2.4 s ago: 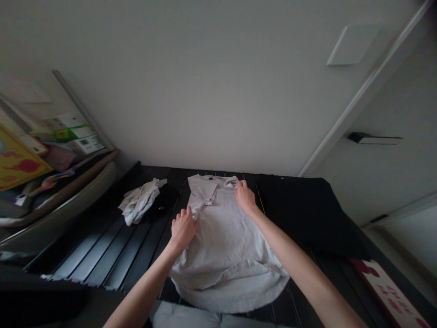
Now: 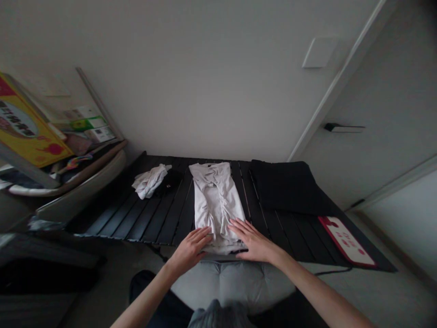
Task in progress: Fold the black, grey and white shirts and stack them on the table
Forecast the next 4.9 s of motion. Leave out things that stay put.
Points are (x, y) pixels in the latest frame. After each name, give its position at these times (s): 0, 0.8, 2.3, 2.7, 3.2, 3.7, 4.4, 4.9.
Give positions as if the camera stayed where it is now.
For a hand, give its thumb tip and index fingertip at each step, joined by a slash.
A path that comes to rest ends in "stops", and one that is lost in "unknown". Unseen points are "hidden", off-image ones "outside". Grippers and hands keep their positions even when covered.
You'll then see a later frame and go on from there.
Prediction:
plain white shirt: (217, 206) (219, 224) (234, 196) (275, 173) (292, 186) stops
white printed baby shirt: (149, 179) (149, 179) (149, 179) (149, 179) (149, 179) (149, 179) (160, 172) (208, 177)
left hand: (203, 251)/(214, 239) (202, 210)/(198, 215) (220, 194)/(219, 183) (260, 172)/(257, 151) (218, 185)/(218, 172) (174, 181)/(172, 176) (168, 174)/(168, 167) (197, 175)/(199, 164)
right hand: (239, 257)/(228, 227) (240, 212)/(233, 206) (253, 181)/(251, 179) (304, 161)/(302, 155) (258, 178)/(262, 171) (240, 182)/(244, 176) (229, 185)/(232, 180) (223, 186)/(223, 182)

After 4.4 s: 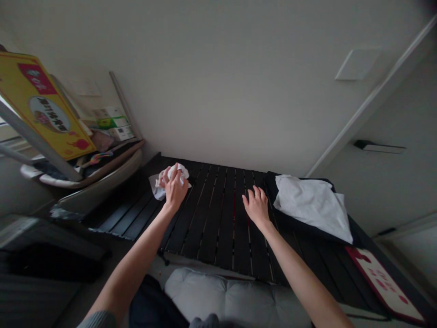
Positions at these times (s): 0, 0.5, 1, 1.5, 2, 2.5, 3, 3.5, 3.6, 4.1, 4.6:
white printed baby shirt: (175, 175) (224, 186) (230, 211) (238, 210) (263, 210) (249, 213) (240, 219) (232, 218) (230, 216) (234, 191) (234, 191)
left hand: (184, 179)/(185, 171) (216, 184)/(219, 173) (214, 185)/(214, 184) (228, 202)/(230, 208) (232, 228)/(234, 220) (206, 197)/(208, 195) (201, 203)/(203, 198) (192, 197)/(197, 194) (193, 193)/(198, 191) (205, 168)/(208, 163) (213, 192)/(211, 187)
right hand: (245, 197)/(248, 191) (239, 197)/(239, 193) (241, 183)/(241, 184) (262, 173)/(260, 179) (284, 177)/(283, 183) (285, 189)/(285, 186) (233, 198)/(232, 196) (235, 193)/(237, 196) (244, 186)/(245, 190) (271, 174)/(272, 172) (253, 193)/(258, 189)

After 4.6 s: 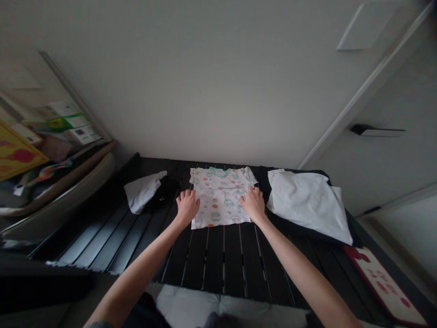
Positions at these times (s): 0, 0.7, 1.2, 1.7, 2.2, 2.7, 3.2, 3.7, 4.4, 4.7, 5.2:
white printed baby shirt: (222, 196) (223, 210) (226, 209) (225, 209) (233, 208) (234, 205) (230, 210) (222, 213) (217, 213) (208, 214) (208, 214)
left hand: (198, 199)/(196, 194) (190, 235)/(189, 223) (193, 194)/(193, 189) (191, 193)/(192, 187) (212, 184)/(212, 173) (228, 203)/(228, 188) (224, 223)/(223, 206) (236, 252)/(239, 233) (241, 261)/(243, 237) (220, 258)/(216, 232) (212, 259)/(216, 245)
right hand: (243, 197)/(249, 190) (259, 222)/(259, 218) (206, 241)/(203, 232) (188, 265)/(184, 240) (213, 253)/(212, 227) (237, 233)/(244, 219) (247, 239)/(247, 232) (242, 214)/(248, 203) (231, 199)/(238, 189) (206, 197)/(206, 195) (220, 213)/(215, 204)

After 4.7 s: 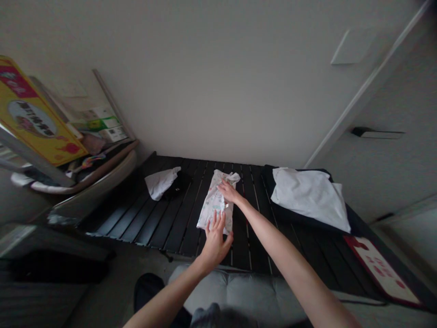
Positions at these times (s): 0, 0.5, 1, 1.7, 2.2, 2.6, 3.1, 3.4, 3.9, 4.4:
white printed baby shirt: (218, 201) (218, 201) (222, 212) (222, 219) (227, 211) (226, 202) (224, 202) (240, 197) (296, 185) (307, 191)
left hand: (228, 234)/(225, 213) (221, 235)/(225, 224) (216, 247)/(220, 242) (213, 257)/(222, 250) (229, 216)/(226, 218) (228, 181)/(228, 177) (213, 203)/(212, 193) (212, 205)/(211, 196) (201, 206)/(201, 195) (178, 200)/(176, 192)
right hand: (217, 186)/(216, 186) (228, 200)/(224, 193) (231, 215)/(229, 215) (221, 203)/(217, 194) (245, 197)/(232, 206) (244, 194)/(244, 196) (233, 200)/(233, 196) (251, 191)/(254, 183) (318, 179)/(321, 165) (293, 187)/(296, 177)

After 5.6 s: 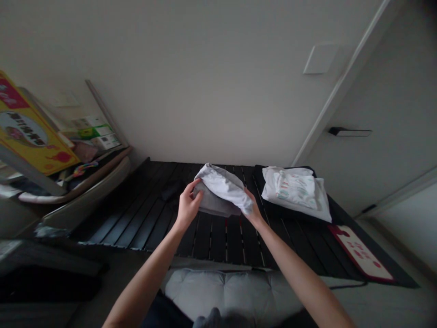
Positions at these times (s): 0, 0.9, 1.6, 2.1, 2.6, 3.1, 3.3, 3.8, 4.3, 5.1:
small grey shirt: (222, 190) (229, 211) (231, 222) (233, 223) (222, 226) (222, 212) (222, 201) (225, 199) (222, 202) (226, 205)
left hand: (203, 193)/(201, 181) (219, 211)/(215, 208) (203, 206)/(196, 192) (218, 216)/(217, 219) (198, 207)/(199, 194) (200, 191)/(194, 180) (201, 186)/(196, 174) (218, 211)/(219, 204) (194, 221)/(196, 219) (214, 229)/(223, 233)
right hand: (237, 193)/(234, 190) (237, 196)/(237, 190) (243, 207)/(242, 197) (246, 205)/(243, 205) (231, 219)/(237, 213) (242, 186)/(238, 183) (249, 180)/(249, 172) (240, 200)/(241, 195) (231, 240)/(228, 220) (245, 248)/(238, 234)

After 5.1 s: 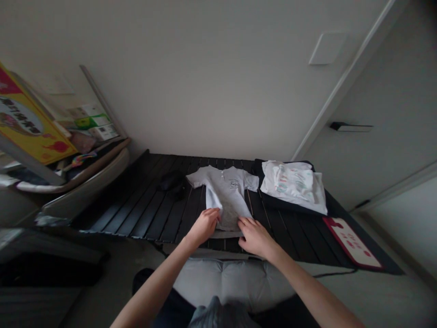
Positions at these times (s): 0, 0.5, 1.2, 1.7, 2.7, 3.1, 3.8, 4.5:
small grey shirt: (225, 198) (226, 197) (232, 197) (229, 199) (218, 204) (217, 205) (216, 206) (216, 215)
left hand: (213, 220)/(221, 223) (202, 200)/(204, 194) (226, 184)/(227, 179) (225, 193)/(226, 181) (235, 227)/(234, 211) (237, 242)/(234, 221) (224, 258)/(227, 236) (202, 256)/(209, 254)
right hand: (242, 238)/(236, 225) (226, 230)/(219, 215) (220, 240)/(216, 222) (229, 214)/(227, 205) (214, 187)/(216, 175) (222, 188)/(221, 182) (230, 228)/(226, 223) (238, 257)/(226, 255)

